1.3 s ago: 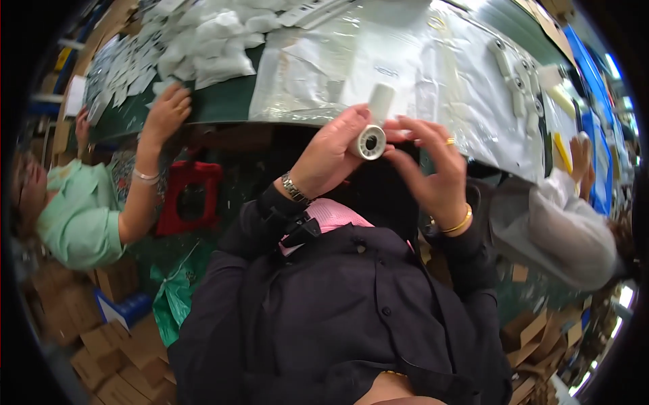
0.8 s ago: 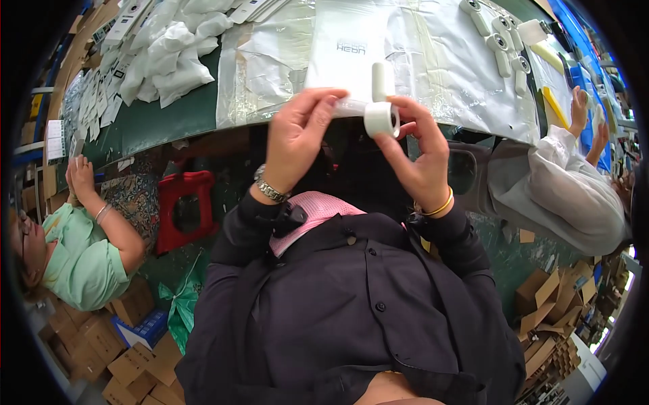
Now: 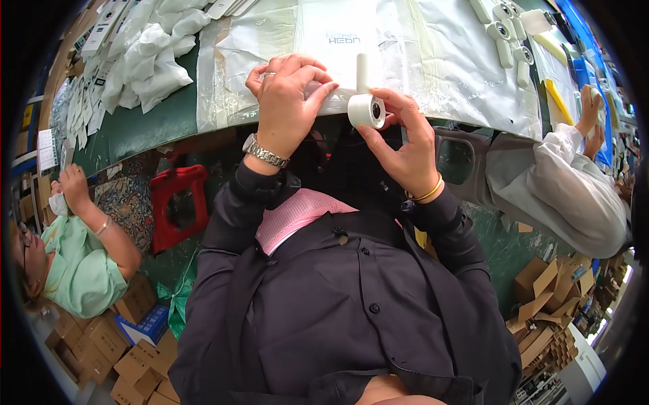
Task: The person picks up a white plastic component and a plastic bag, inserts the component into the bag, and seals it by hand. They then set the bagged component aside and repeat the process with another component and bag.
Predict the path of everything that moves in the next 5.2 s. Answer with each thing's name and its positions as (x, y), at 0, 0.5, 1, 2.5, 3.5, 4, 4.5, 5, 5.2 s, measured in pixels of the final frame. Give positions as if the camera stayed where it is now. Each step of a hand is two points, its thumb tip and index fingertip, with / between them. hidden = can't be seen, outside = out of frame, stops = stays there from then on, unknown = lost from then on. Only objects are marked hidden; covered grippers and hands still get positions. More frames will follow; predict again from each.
white plastic component with round head and handle: (365, 98) (350, 128) (351, 116) (341, 53) hidden hidden hidden hidden hidden
frosted white plastic bag with logo: (341, 44) (339, 47) (337, 47) (341, 82) (308, 107) (305, 118) (304, 107) (317, 107) (313, 100)
left hand: (333, 85)/(325, 77) (328, 77)/(323, 73) (329, 86)/(325, 74) (320, 113)/(324, 119) (293, 110)/(305, 124) (291, 107)/(295, 127) (302, 115)/(306, 132) (280, 117)/(285, 131) (257, 129)/(262, 126)
right hand: (365, 127)/(374, 92) (362, 161)/(353, 122) (354, 144)/(351, 106) (370, 101)/(378, 82) (305, 131)/(314, 121) (310, 139)/(319, 127) (302, 135)/(310, 123) (435, 129)/(436, 124) (434, 121)/(446, 110)

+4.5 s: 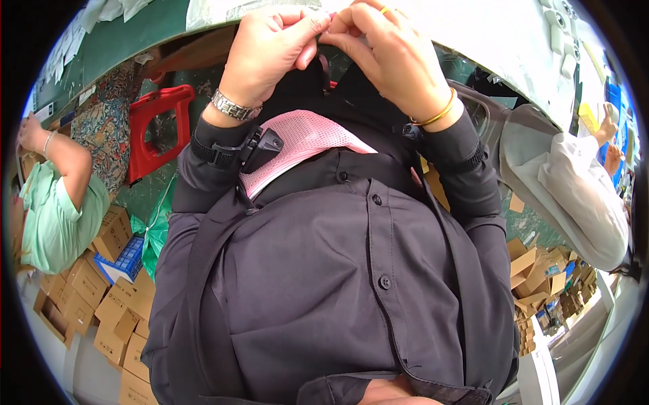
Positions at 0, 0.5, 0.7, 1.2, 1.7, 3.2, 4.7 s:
frosted white plastic bag with logo: (337, 4) (349, 11) (344, 3) outside outside outside hidden
left hand: (327, 18)/(326, 39) (297, 15)/(299, 34) (263, 28)/(270, 26) (321, 8)/outside outside outside outside
right hand: (327, 35)/(341, 23) (501, 75)/(501, 70) (481, 68)/(499, 62) (381, 23)/(386, 11) outside/(415, 9) outside/(407, 3) outside

